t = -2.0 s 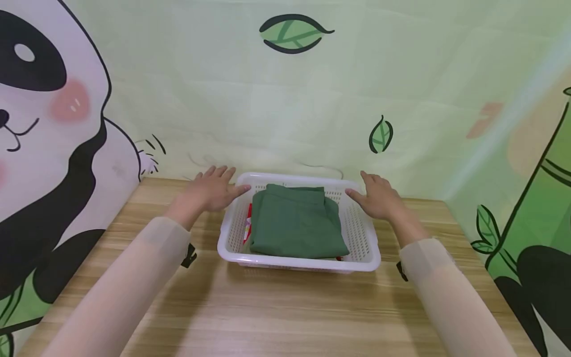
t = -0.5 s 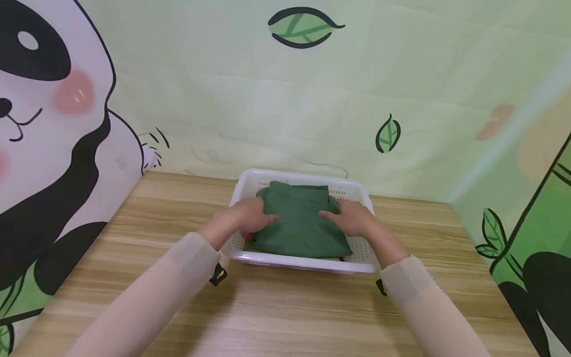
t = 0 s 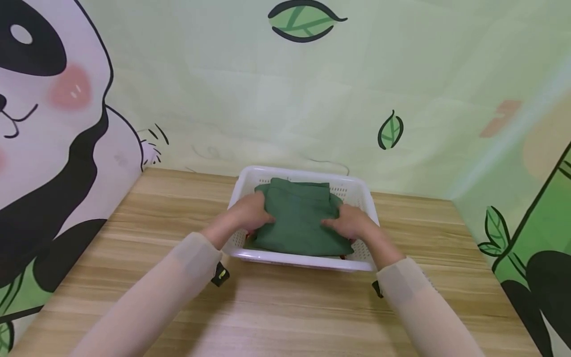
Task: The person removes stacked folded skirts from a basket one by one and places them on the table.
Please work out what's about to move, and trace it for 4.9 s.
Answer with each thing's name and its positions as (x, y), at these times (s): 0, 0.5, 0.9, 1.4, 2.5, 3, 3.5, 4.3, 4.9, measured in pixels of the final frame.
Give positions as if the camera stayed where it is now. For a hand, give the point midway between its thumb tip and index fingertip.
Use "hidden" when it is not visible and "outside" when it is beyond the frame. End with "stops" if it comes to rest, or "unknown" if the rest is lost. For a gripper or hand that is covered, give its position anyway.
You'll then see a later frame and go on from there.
dark green folded skirt: (299, 218) (301, 218) (302, 217) (303, 215) (301, 209) (299, 205) (296, 198) (274, 189) (255, 188)
left hand: (268, 209) (274, 208) (277, 201) (275, 195) (274, 194) (271, 190) (268, 184) (248, 175) (231, 173)
right hand: (323, 215) (324, 217) (324, 212) (323, 208) (325, 196) (324, 191) (323, 185) (306, 175) (290, 174)

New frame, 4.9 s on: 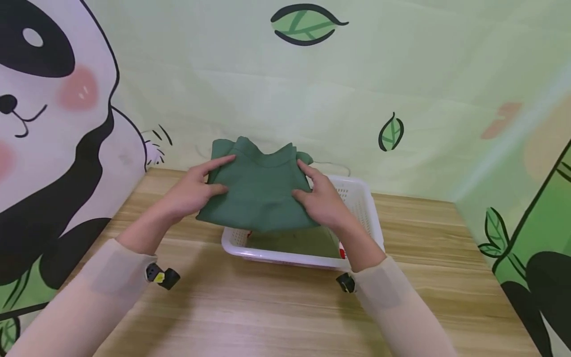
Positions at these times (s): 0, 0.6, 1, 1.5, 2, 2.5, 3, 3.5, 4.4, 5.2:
dark green folded skirt: (257, 188) (234, 190) (221, 191) (212, 191) (201, 194) (192, 195) (185, 199) (178, 204) (175, 211) (175, 217)
left hand: (233, 173) (213, 172) (202, 172) (192, 171) (183, 173) (176, 175) (170, 179) (165, 183) (168, 190) (171, 196)
right hand: (292, 174) (273, 177) (262, 178) (253, 180) (242, 182) (235, 186) (227, 189) (215, 193) (207, 199) (204, 205)

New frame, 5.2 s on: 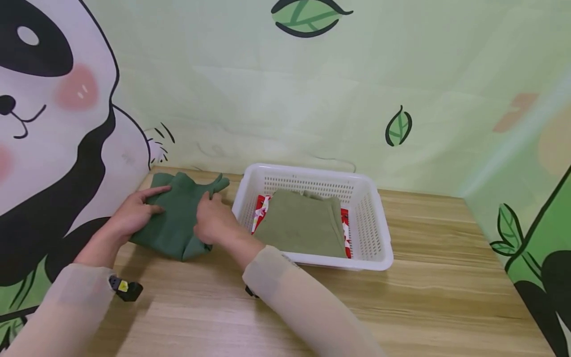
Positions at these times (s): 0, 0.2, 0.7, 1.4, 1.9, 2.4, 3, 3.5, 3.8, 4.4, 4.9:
dark green folded skirt: (177, 216) (175, 218) (175, 221) (176, 224) (180, 228) stops
left hand: (173, 195) (173, 196) (170, 198) (166, 204) (173, 197) (195, 187) (221, 181) (245, 183) (260, 189) (276, 198) (277, 200)
right hand: (207, 204) (205, 206) (204, 207) (201, 210) (199, 203) (215, 193) (246, 188) (272, 189) (285, 192) (304, 195) (321, 198)

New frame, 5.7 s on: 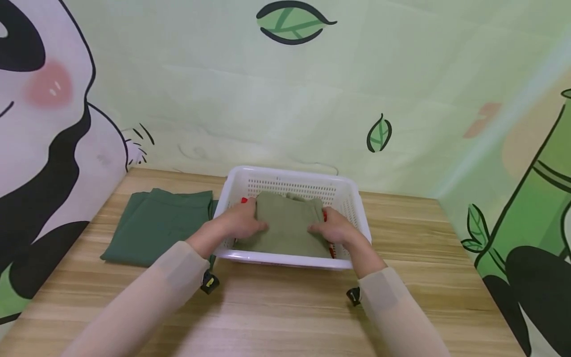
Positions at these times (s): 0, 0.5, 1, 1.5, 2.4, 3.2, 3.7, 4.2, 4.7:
left hand: (261, 211) (262, 204) (261, 201) (259, 198) (253, 200) (258, 205) (259, 203) (259, 202) (261, 199)
right hand: (307, 218) (307, 213) (309, 206) (313, 207) (311, 207) (311, 219) (309, 213) (306, 217) (309, 209)

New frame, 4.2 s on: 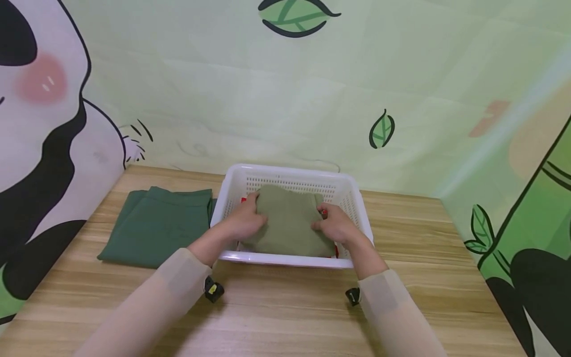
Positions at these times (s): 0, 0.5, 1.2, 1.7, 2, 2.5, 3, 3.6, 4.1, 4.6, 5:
olive green folded skirt: (290, 221) (291, 218) (303, 202) (319, 199) (338, 199) (363, 203) (383, 205) (405, 209) (417, 218) (419, 228) (417, 232)
left hand: (260, 200) (262, 197) (268, 179) (281, 177) (296, 176) (315, 181) (332, 189) (361, 199) (376, 208) (388, 225) (398, 237)
right hand: (308, 215) (311, 207) (322, 191) (337, 184) (352, 183) (372, 186) (389, 188) (413, 191) (424, 199) (425, 208) (424, 215)

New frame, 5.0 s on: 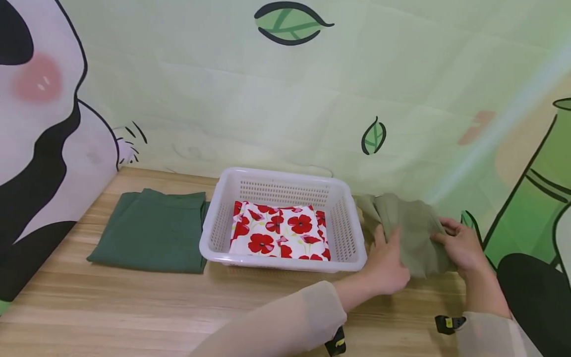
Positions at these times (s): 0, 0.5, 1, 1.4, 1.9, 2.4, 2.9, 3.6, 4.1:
olive green folded skirt: (406, 235) (404, 241) (401, 242) stops
left hand: (389, 242) (381, 251) (370, 251) (370, 250) (383, 254) (401, 255) (407, 250) (375, 231) (342, 219)
right hand: (415, 220) (413, 225) (413, 231) (412, 234) (411, 231) (406, 217) (397, 207) (384, 203) (364, 201)

